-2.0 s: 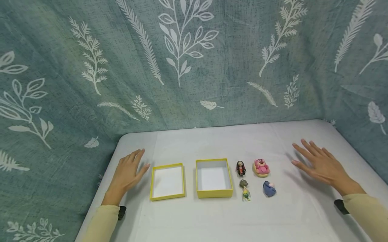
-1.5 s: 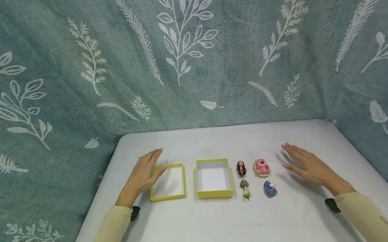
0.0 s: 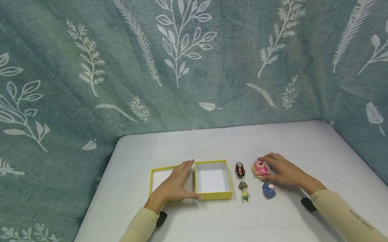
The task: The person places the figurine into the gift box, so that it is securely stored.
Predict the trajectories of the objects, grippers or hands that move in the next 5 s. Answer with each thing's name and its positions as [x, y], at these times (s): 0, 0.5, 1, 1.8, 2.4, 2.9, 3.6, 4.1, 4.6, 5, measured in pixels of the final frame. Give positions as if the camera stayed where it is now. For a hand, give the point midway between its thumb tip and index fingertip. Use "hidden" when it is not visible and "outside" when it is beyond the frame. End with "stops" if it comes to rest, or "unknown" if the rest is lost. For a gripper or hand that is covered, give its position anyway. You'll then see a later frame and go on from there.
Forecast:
pink bear figurine: [261, 169] [261, 169] [260, 169] [261, 168] [261, 164] [254, 159] [236, 160] [225, 164] [221, 169] [219, 171]
right hand: [261, 168] [261, 168] [261, 168] [262, 168] [262, 164] [255, 159] [238, 160] [228, 164] [222, 169] [222, 171]

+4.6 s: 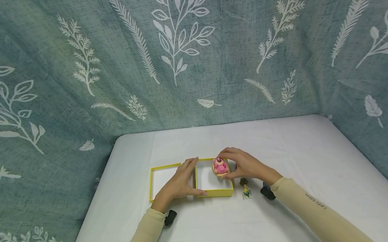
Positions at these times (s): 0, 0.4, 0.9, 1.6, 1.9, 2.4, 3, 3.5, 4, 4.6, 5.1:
pink bear figurine: [221, 167] [220, 168] [218, 170] [218, 171] [218, 172] stops

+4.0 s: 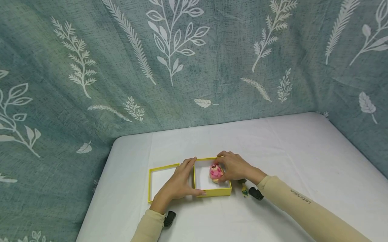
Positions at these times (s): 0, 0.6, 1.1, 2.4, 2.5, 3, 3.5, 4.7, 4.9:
right hand: [219, 172] [219, 171] [219, 172] [236, 169] [241, 170] [255, 176] [260, 181] [266, 181] [267, 179]

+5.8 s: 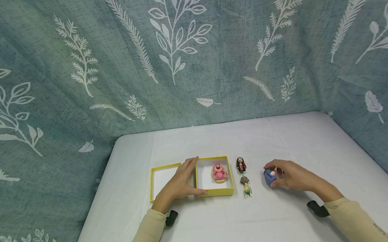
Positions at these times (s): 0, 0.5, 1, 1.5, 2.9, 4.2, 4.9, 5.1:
blue figurine: [270, 177] [270, 174] [267, 170] [260, 166] [236, 169] [223, 170] [217, 176] [216, 177]
right hand: [269, 174] [268, 172] [266, 169] [259, 166] [236, 169] [225, 169] [219, 177] [219, 178]

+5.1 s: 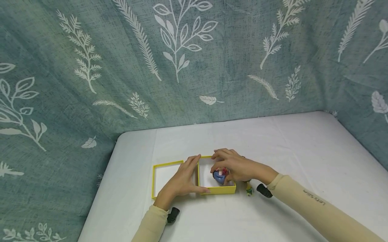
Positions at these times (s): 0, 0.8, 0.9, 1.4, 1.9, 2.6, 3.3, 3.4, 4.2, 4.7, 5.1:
blue figurine: [219, 176] [221, 180] [221, 180] [221, 181] [222, 179] [222, 181] stops
right hand: [222, 177] [224, 180] [224, 180] [224, 181] [224, 180] [225, 181] [226, 181] stops

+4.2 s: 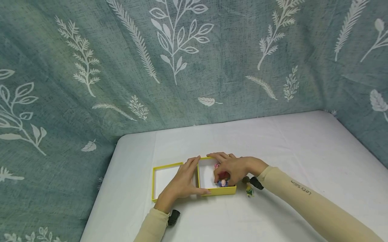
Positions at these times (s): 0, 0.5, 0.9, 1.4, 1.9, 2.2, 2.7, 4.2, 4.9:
right hand: [227, 182] [227, 182] [228, 182] [227, 182] [226, 182] [225, 181] [223, 180] [239, 161] [242, 163]

